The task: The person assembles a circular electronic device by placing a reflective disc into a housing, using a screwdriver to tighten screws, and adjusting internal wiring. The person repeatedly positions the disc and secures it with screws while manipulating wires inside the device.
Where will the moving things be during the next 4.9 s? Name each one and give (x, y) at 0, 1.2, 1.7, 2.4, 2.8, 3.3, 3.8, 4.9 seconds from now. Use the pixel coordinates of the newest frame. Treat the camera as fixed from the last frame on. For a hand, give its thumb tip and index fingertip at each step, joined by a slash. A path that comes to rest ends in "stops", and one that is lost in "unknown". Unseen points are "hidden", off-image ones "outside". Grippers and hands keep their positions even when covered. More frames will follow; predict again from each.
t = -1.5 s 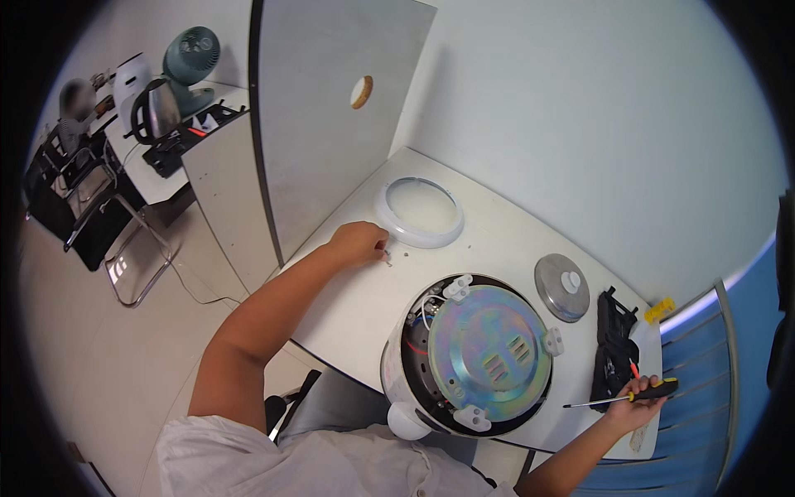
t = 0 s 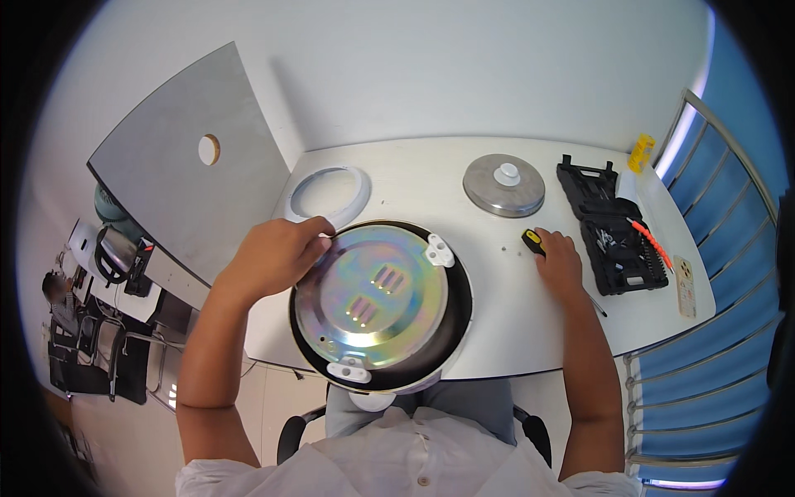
iridescent round metal plate with white feet: (371, 296) (322, 176) (361, 166) (366, 163) (364, 163) (368, 166) stops
black and yellow screwdriver: (548, 257) (521, 262) (521, 262) hidden hidden hidden hidden hidden
left hand: (323, 242)/(323, 238) (286, 207)/(303, 209) (292, 206)/(310, 204) stops
right hand: (539, 259)/(540, 230) (549, 239)/(553, 236) (370, 384)/(363, 376) (373, 386)/(370, 378) (374, 382)/(365, 376) (374, 386)/(371, 377) (372, 385)/(368, 378) (373, 387)/(364, 370)

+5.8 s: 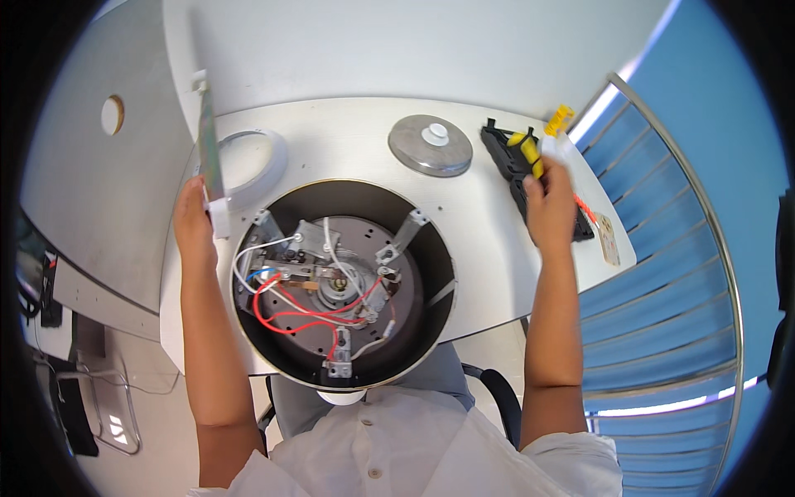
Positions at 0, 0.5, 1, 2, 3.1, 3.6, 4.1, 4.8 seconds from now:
iridescent round metal plate with white feet: (209, 149) (162, 166) (137, 186) (135, 201) (135, 196) (125, 207) (197, 116) (195, 146)
black and yellow screwdriver: (538, 171) (599, 170) (536, 188) (535, 193) (520, 203) (496, 197) hidden hidden
left hand: (194, 181)/(210, 176) (176, 185)/(186, 176) (175, 188)/(188, 176) (181, 183)/(198, 171) (177, 193)/(191, 182) (162, 192)/(178, 183) (153, 169)/(171, 167) (166, 186)/(184, 184)
right hand: (531, 180)/(541, 156) (690, 178)/(676, 132) (555, 158)/(544, 155) (542, 159)/(530, 151) (497, 181)/(504, 161) (498, 194)/(498, 165) (503, 194)/(503, 163) (460, 152)/(458, 131)

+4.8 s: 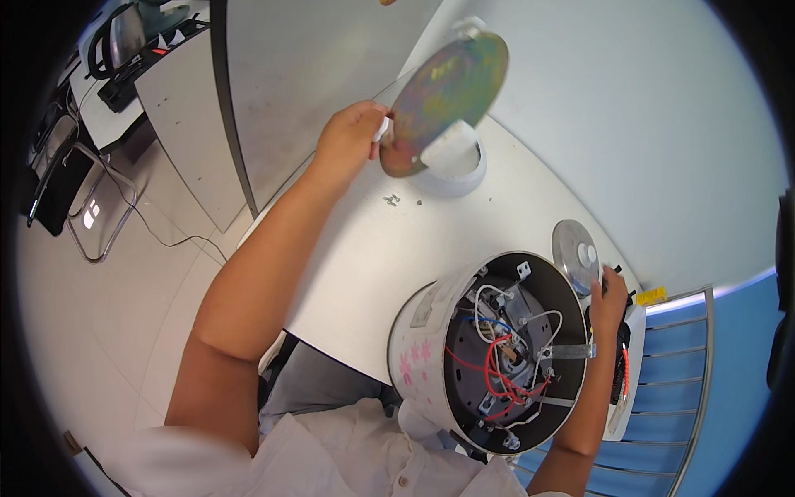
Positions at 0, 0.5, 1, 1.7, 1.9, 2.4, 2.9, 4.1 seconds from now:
iridescent round metal plate with white feet: (443, 103) (421, 96) (423, 95) (421, 91) (423, 94) (421, 92) (419, 93) (409, 92)
left hand: (381, 106)/(397, 121) (371, 110)/(385, 119) (374, 113)/(385, 125) (372, 108)/(387, 119) (371, 108)/(388, 120) (372, 108)/(387, 119) (371, 107)/(383, 120) (367, 106)/(381, 114)
right hand: (595, 284)/(605, 267) (587, 333)/(604, 324) (604, 393)/(614, 380) (511, 438)/(524, 432) (509, 438)/(521, 428) (500, 439)/(513, 430) (507, 443)/(515, 437) (602, 338)/(615, 333)

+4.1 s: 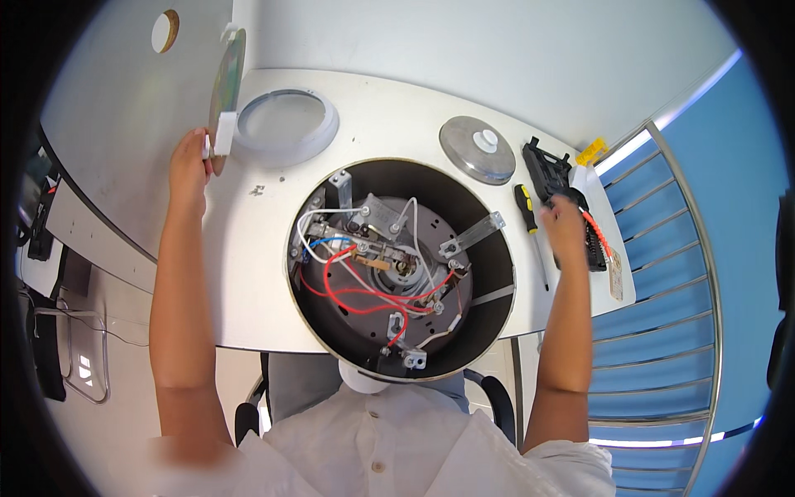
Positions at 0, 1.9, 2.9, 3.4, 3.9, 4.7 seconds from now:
black and yellow screwdriver: (532, 229) (610, 352) (612, 328) (571, 282) (471, 231) (539, 255)

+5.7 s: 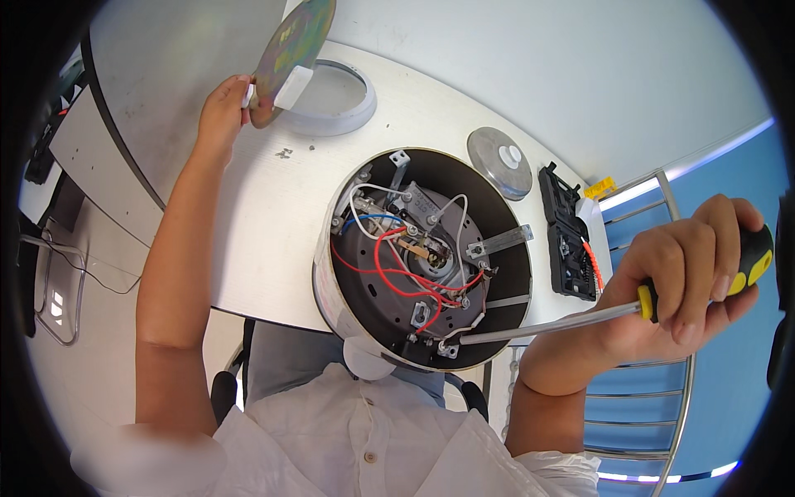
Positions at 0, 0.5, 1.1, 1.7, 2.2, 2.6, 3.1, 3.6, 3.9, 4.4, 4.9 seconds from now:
iridescent round metal plate with white feet: (293, 58) (294, 59) (310, 85) (325, 143) stops
black and yellow screwdriver: (648, 303) (653, 326) (650, 338) (649, 340) (643, 347) (647, 357) (649, 352) (651, 349) (648, 347) (650, 367) (657, 347)
left hand: (245, 75)/(261, 80) (246, 74)/(261, 80) (251, 86)/(261, 101) (280, 116)/(272, 117) (407, 333)/(420, 286) (420, 357)/(426, 338) (410, 354)/(427, 345) (412, 356)/(428, 347) (413, 357)/(428, 347) (419, 356)/(434, 345) (420, 358)/(437, 340)
right hand: (756, 296)/(748, 220) (753, 331)/(755, 256) (739, 355)/(747, 293) (748, 367)/(761, 290) (747, 376)/(764, 296) (750, 385)/(767, 304) (756, 377)/(771, 289) (760, 366)/(777, 282) (767, 347)/(777, 277) unknown

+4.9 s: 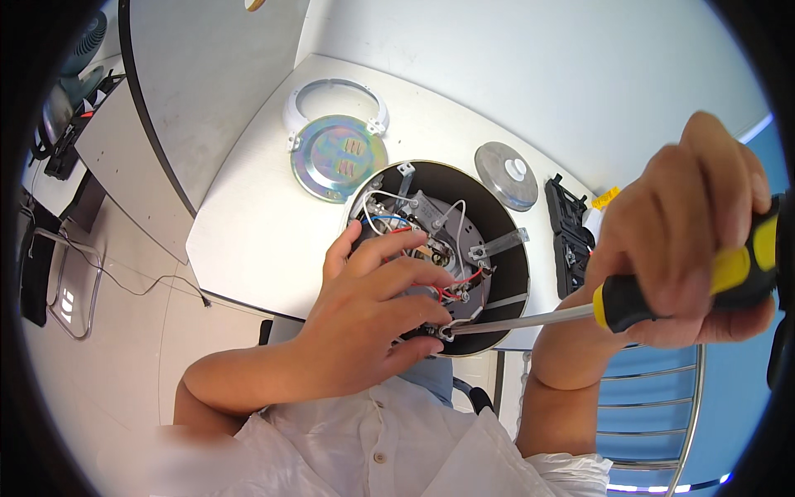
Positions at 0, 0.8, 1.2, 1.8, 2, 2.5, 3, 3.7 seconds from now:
black and yellow screwdriver: (611, 306) (589, 258) (595, 284) (616, 283) (601, 310) (587, 278) (603, 296) (612, 261)
left hand: (422, 344)/(437, 326) (620, 289)/(589, 229) (639, 297)/(615, 234) (642, 313)/(615, 236) (653, 281)/(621, 249) (631, 234)/(610, 229) (640, 266)/(617, 241) (641, 275)/(596, 247)

